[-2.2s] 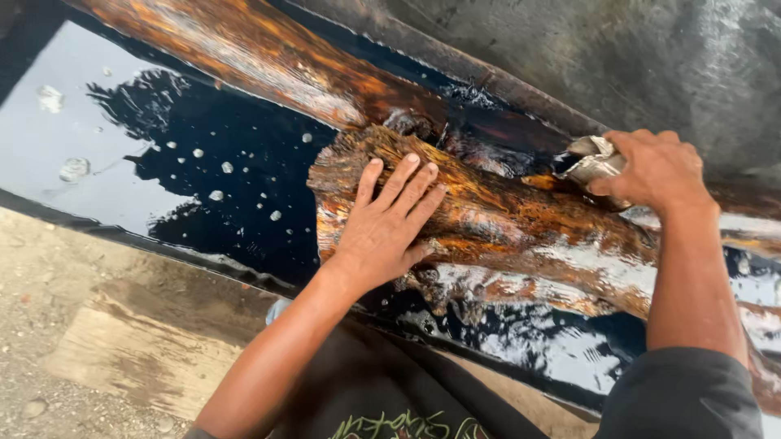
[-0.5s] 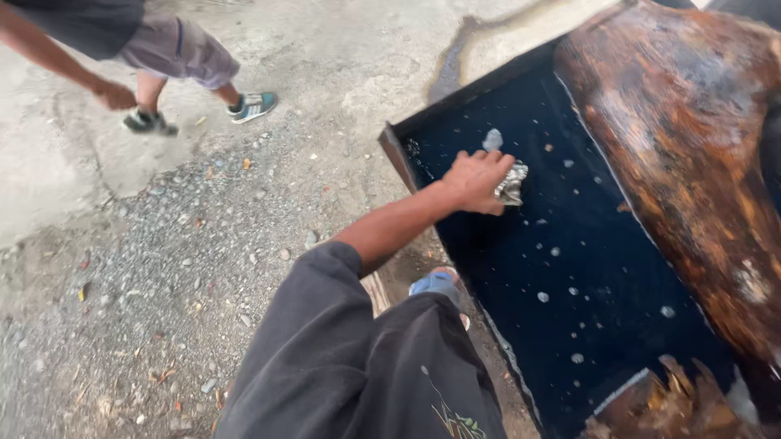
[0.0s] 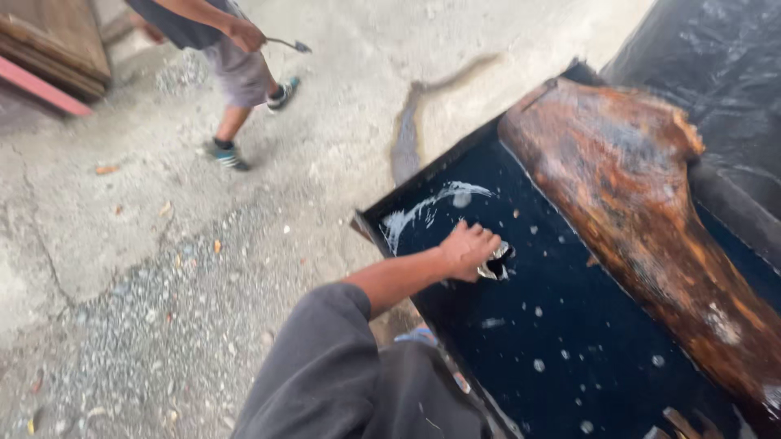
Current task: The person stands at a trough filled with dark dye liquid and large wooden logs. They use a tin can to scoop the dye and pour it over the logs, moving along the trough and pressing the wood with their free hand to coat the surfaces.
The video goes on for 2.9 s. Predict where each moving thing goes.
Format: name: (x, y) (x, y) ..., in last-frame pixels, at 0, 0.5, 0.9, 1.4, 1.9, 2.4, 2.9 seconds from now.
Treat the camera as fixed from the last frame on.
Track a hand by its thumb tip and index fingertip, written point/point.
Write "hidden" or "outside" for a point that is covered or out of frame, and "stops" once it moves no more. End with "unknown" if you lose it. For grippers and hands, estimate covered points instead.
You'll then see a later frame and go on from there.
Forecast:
dented silver tin can: (494, 260) (506, 238) (525, 167) (566, 129) (634, 117) (665, 171) (729, 292)
left hand: (472, 275)/(493, 245) (488, 257)/(506, 217) (508, 190)/(520, 136) (550, 145)/(562, 92) (618, 129)/(653, 68) (641, 182)/(696, 126) (682, 290)/(753, 257)

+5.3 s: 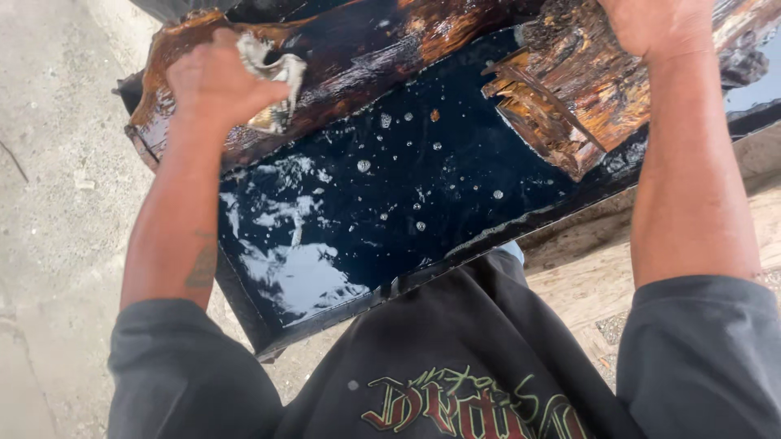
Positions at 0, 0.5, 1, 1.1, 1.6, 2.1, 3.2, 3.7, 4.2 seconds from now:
dented silver tin can: (273, 83) (349, 82) (348, 186) (358, 184) (402, 167) (485, 39) (558, 2) (551, 44) (567, 66)
left hand: (284, 88)/(228, 44) (355, 100)/(316, 49) (353, 203)/(329, 172) (360, 207)/(338, 172) (405, 182)/(383, 142) (478, 69)/outside (560, 24)/outside (551, 71)/outside (571, 93)/outside

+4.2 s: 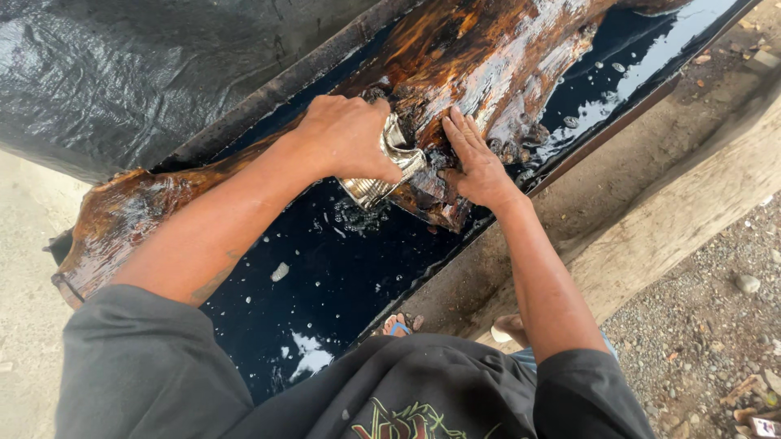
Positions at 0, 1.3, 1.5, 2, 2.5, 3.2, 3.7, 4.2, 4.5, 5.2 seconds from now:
dented silver tin can: (383, 165) (349, 251) (372, 229) (369, 240) (332, 264) (351, 97) (333, 111) (309, 263) (323, 264) (261, 190)
left hand: (389, 179)/(369, 125) (354, 261)/(333, 233) (378, 239)/(356, 213) (375, 252)/(355, 216) (336, 271)/(312, 247) (358, 109)/(344, 66) (338, 135)/(313, 86) (315, 284)/(291, 252) (325, 285)/(303, 251) (272, 202)/(232, 171)
right hand: (447, 177)/(446, 119) (451, 175)/(450, 120) (449, 173)/(450, 119) (450, 175)/(449, 123) (421, 194)/(456, 126) stops

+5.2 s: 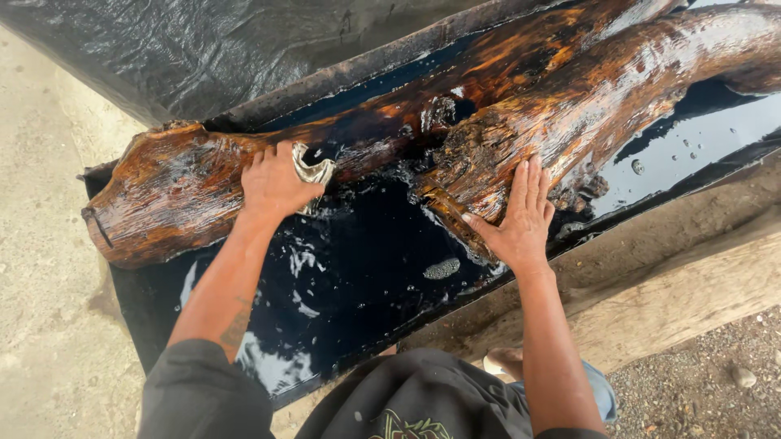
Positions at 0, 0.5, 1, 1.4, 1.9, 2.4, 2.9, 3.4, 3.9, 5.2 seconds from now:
dented silver tin can: (311, 174) (310, 179) (268, 295) (276, 273) (195, 227) (136, 201) (115, 221) (164, 269) (282, 297) (459, 123)
left hand: (319, 189)/(288, 148) (316, 194)/(289, 150) (277, 306)/(249, 277) (286, 290)/(255, 258) (212, 240)/(163, 217) (148, 208)/(83, 184) (135, 227)/(69, 210) (178, 270)/(126, 250) (289, 303)/(263, 271) (453, 143)/(450, 56)
right hand: (468, 218)/(527, 162) (466, 217)/(526, 162) (468, 216)/(527, 160) (470, 218)/(527, 160) (466, 214)/(526, 156) (467, 213)/(525, 155) (468, 213)/(527, 157) (470, 213)/(525, 154) (475, 220)/(521, 164) (466, 262)/(497, 245)

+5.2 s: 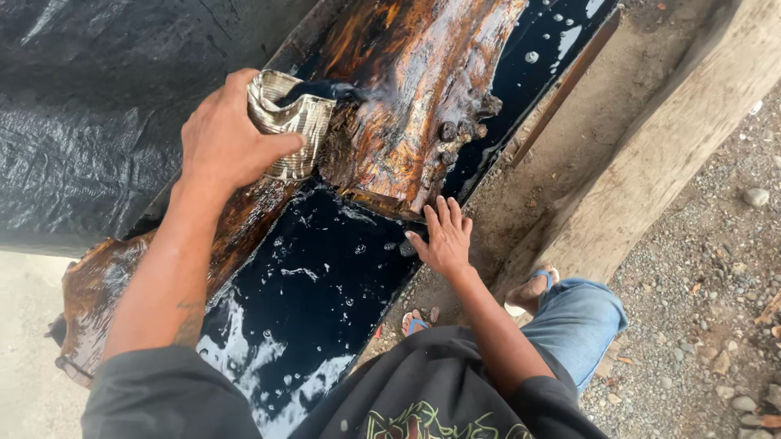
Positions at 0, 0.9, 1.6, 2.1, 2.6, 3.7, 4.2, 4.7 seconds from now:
dented silver tin can: (293, 122) (355, 49) (299, 105) (282, 309) (306, 294) (294, 177) (298, 125) (315, 63)
left hand: (296, 141)/(250, 73) (363, 55)/outside (301, 113)/(273, 45) (292, 312)/(264, 279) (317, 310)/(290, 282) (300, 196)/(261, 144) (303, 143)/(266, 79) (319, 76)/(288, 5)

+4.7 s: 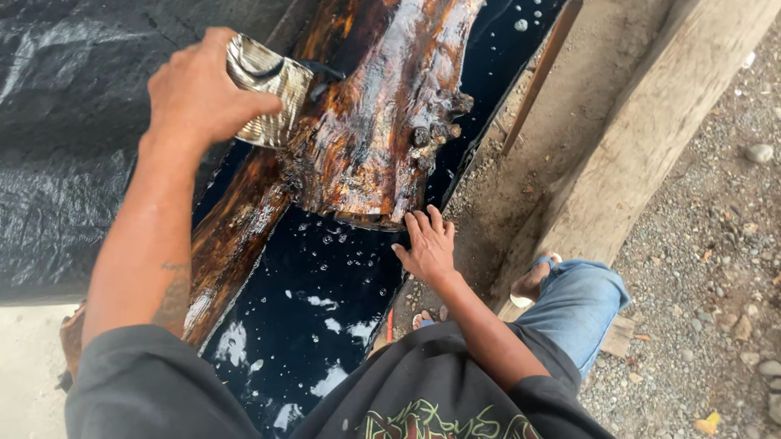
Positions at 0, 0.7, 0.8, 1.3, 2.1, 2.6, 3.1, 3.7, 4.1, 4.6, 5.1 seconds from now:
dented silver tin can: (267, 91) (285, 72) (282, 76) (256, 123) (375, 178) (421, 117) (436, 86) (335, 265) (317, 302) (335, 304) (300, 284)
left hand: (273, 104)/(230, 39) (286, 81)/outside (285, 87)/(253, 9) (265, 136)/(216, 70) (397, 199)/(336, 160) (404, 261)/(384, 240) (388, 287)/(369, 275) (328, 284)/(322, 261) (319, 315)/(311, 313) (372, 342)/(356, 336) (375, 323)/(356, 314)
right hand: (396, 247)/(409, 213) (396, 249)/(408, 215) (395, 248)/(409, 214) (396, 245)/(410, 210) (366, 224)/(414, 158) (417, 146)/(435, 71) (433, 105)/(447, 45) (344, 310)/(339, 238) (337, 319)/(321, 270) (342, 298)/(311, 287) (324, 304)/(310, 253)

